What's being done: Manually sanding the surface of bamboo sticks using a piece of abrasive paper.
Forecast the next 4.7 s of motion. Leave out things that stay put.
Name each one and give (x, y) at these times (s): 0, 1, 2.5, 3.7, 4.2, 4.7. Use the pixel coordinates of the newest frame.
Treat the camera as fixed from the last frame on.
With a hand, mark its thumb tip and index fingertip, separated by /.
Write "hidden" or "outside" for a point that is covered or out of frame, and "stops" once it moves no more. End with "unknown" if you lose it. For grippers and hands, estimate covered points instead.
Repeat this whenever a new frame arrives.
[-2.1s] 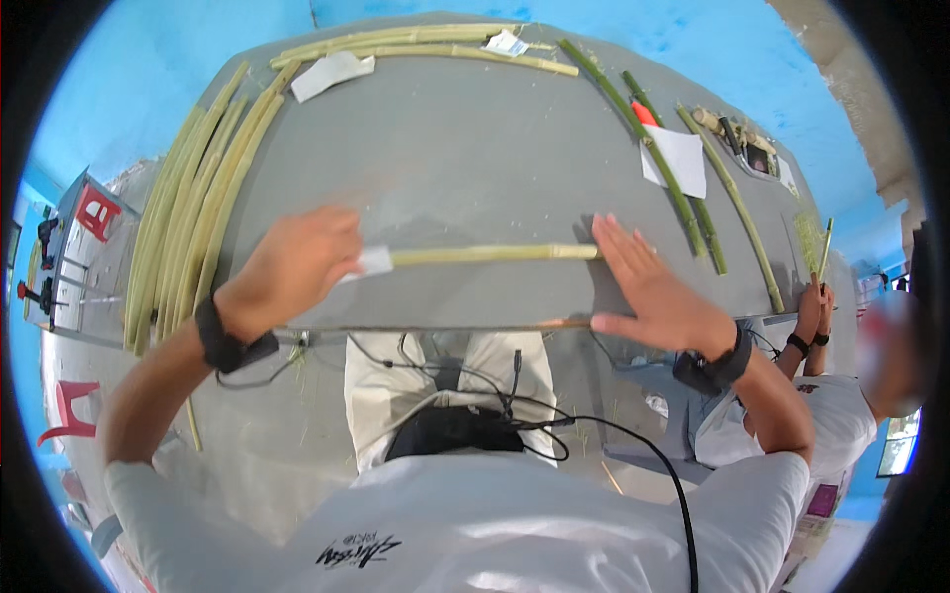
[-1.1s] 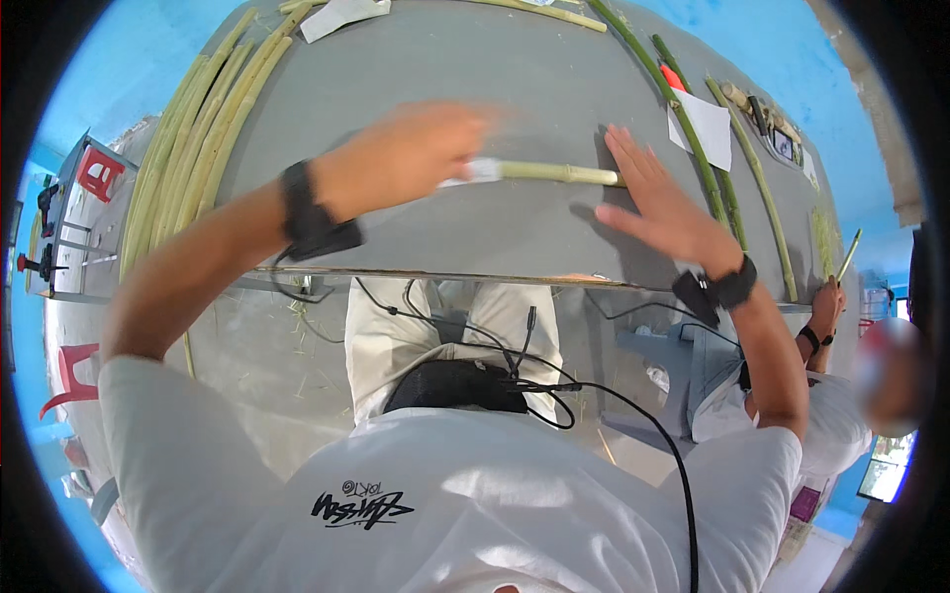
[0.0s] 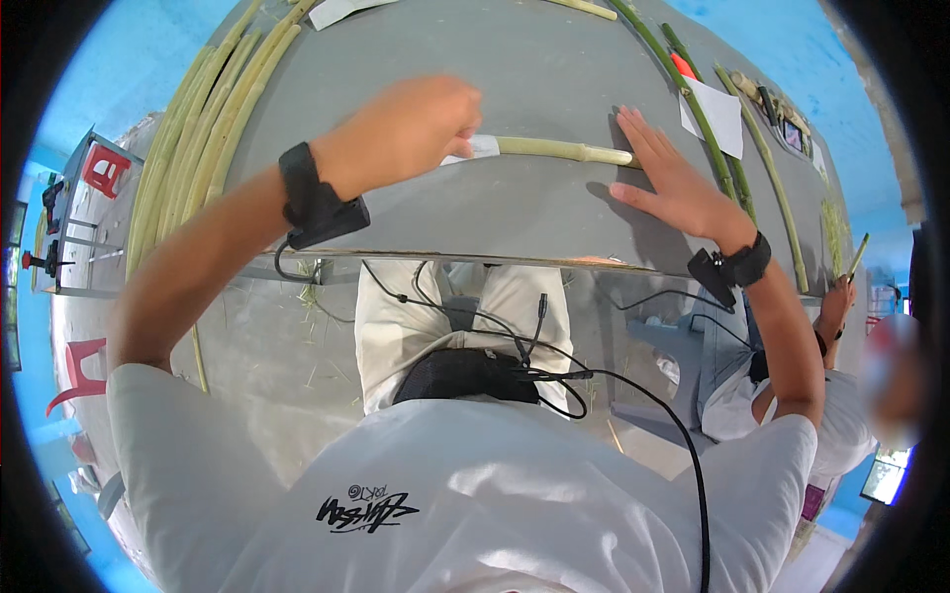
pale peeled bamboo stick: (505, 144) (530, 141) (532, 135) (527, 176) stops
small folded white sandpaper: (478, 147) (506, 141) (510, 137) (568, 220) (549, 222) (547, 227)
left hand: (455, 149)/(446, 132) (484, 152)/(467, 129) (488, 147)/(479, 126) (531, 209)/(522, 205) (515, 207)/(501, 211) (535, 242)/(513, 222)
right hand: (610, 189)/(625, 114) (609, 198)/(623, 115) (604, 166)/(619, 93) (568, 248)/(586, 169) (561, 243)/(568, 235) (556, 236)/(580, 243)

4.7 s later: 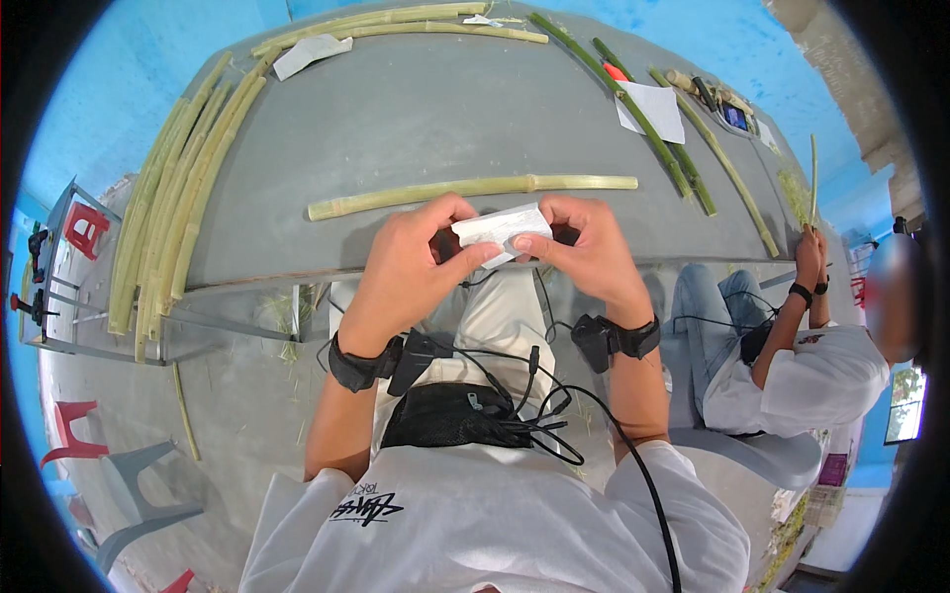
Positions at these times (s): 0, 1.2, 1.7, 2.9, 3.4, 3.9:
small folded white sandpaper: (502, 233) (505, 228) (511, 234) (533, 207) (538, 204) (542, 235)
left hand: (491, 247)/(469, 233) (491, 253)/(479, 233) (489, 262)/(484, 243) (507, 239)/(488, 229) (500, 226)/(493, 232) (521, 257)/(500, 257)
right hand: (511, 241)/(537, 245) (512, 260)/(513, 250) (513, 270)/(518, 255) (521, 255)/(530, 262) (523, 257)/(526, 254) (534, 264)/(532, 268)

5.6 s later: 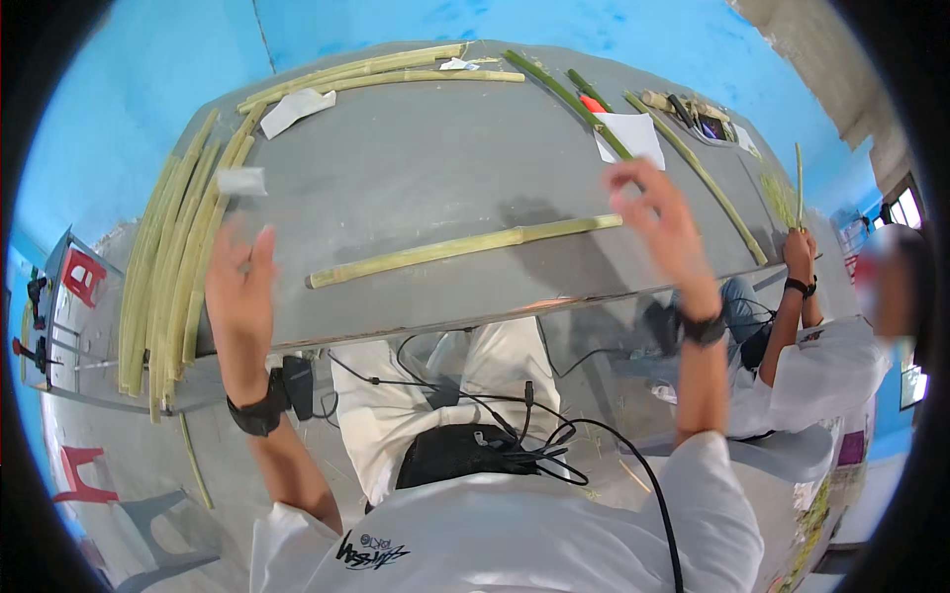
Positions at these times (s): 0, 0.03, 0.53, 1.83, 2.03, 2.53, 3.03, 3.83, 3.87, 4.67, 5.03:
small folded white sandpaper: (242, 181) (240, 184) (270, 104) stops
larger white sandpaper sheet with blue print: (629, 138) (629, 138) (628, 143) (413, 290) (416, 275) (384, 241) (394, 240) (394, 277) (397, 277) (398, 255) (408, 267)
left hand: (267, 230)/(275, 246) (263, 238)/(268, 252) (298, 260)/(291, 266) (400, 287)/(384, 245) (407, 281)/(390, 227) (349, 258)/(355, 227) (376, 262)/(368, 230) (354, 277)/(415, 223) (357, 277)/(416, 219) (410, 291)/(395, 233) (406, 287)/(405, 247)
right hand: (610, 206)/(605, 183) (625, 183)/(621, 161) (648, 125)/(658, 97) (469, 306)/(428, 240) (461, 287)/(426, 230) (556, 262)/(541, 199) (551, 264)/(540, 205) stops

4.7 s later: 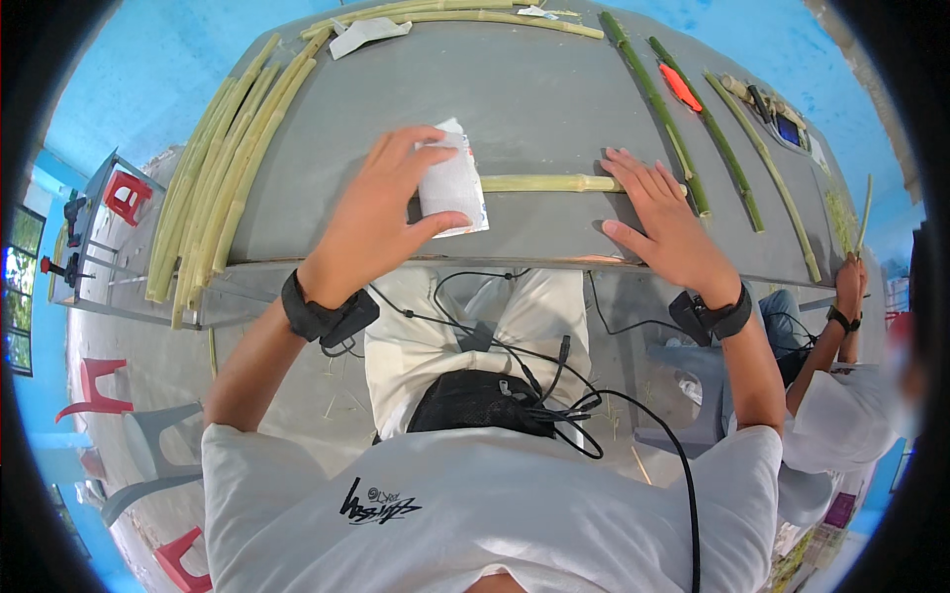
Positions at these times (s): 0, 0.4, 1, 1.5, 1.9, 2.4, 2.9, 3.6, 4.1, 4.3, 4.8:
pale peeled bamboo stick: (517, 182) (518, 186) (508, 185) (504, 190) (496, 197) (480, 201) (502, 190) (517, 205) (512, 203) (513, 176) (514, 186)
larger white sandpaper sheet with blue print: (451, 178) (460, 195) (416, 202) (404, 205) (382, 217) (371, 217) (437, 207) (394, 219) (388, 219) (451, 190) (433, 203)
left hand: (459, 222)/(452, 160) (456, 218)/(460, 177) (408, 206)/(403, 187) (400, 203)/(390, 187) (375, 219)/(370, 200) (364, 220)/(358, 200) (431, 211)/(424, 192) (386, 227)/(379, 206) (383, 220)/(373, 202) (447, 189)/(437, 171) (427, 202)/(415, 182)
right hand: (605, 224)/(608, 163) (610, 224)/(609, 164) (607, 223)/(614, 148) (630, 255)/(622, 170) (629, 260)/(621, 174) (622, 254)/(628, 175) (615, 229)/(620, 155) (626, 296)/(635, 206) (619, 288)/(633, 194) (606, 230)/(619, 154) (612, 257)/(625, 167)

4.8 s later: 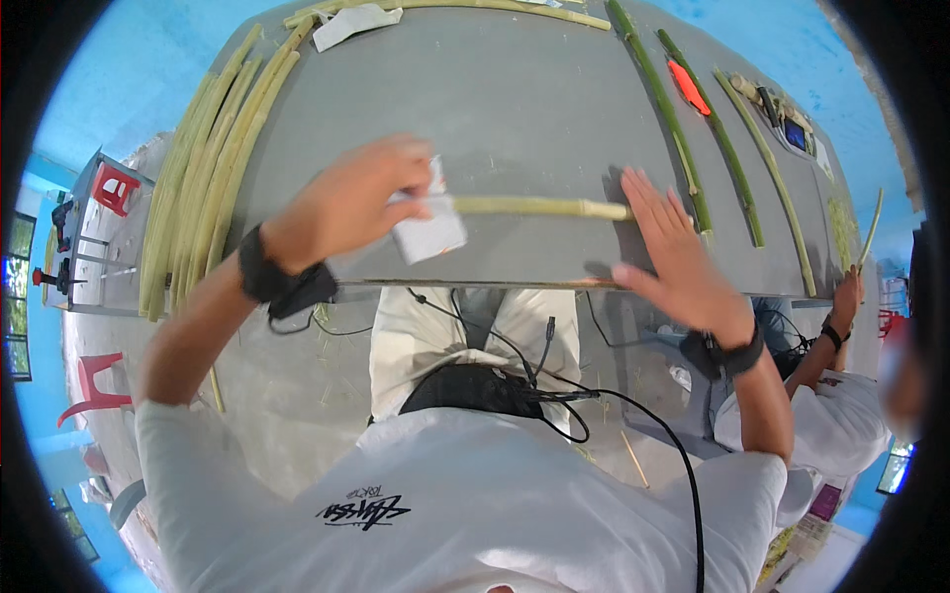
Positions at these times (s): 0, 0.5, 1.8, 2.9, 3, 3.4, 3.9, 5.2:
larger white sandpaper sheet with blue print: (427, 212) (428, 218) (452, 211) (428, 222) stops
left hand: (422, 214)/(409, 195) (421, 221)/(412, 200) (443, 206)/(442, 186) (251, 288)/(442, 408) (257, 293)/(453, 423) (350, 436)/(493, 425) (389, 236)/(369, 237) (405, 234)/(396, 231)
right hand: (610, 272)/(629, 178) (622, 289)/(630, 192) (611, 260)/(623, 167) (633, 243)/(641, 191) (633, 243)/(640, 192) (633, 243)/(639, 193) (632, 244)/(639, 199) (634, 245)/(640, 203)

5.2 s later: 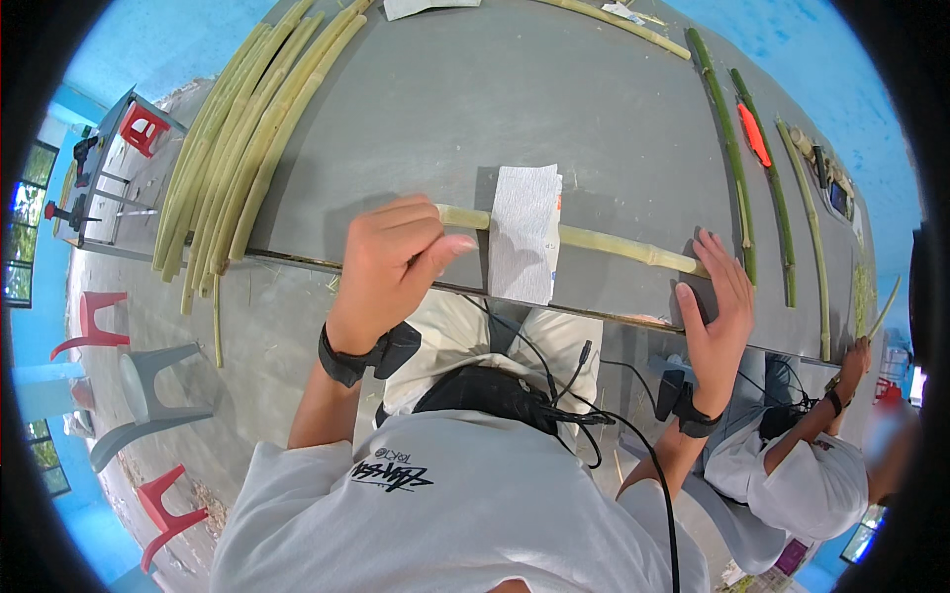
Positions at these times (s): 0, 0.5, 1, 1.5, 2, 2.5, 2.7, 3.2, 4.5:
left hand: (470, 236)/(461, 232) (514, 305)/(443, 286) (548, 480)/(489, 364) (606, 437)/(579, 324) (544, 479)/(486, 361) (539, 561)/(504, 432) (537, 577)/(517, 451) (618, 521)/(538, 511) (608, 494)/(534, 508)

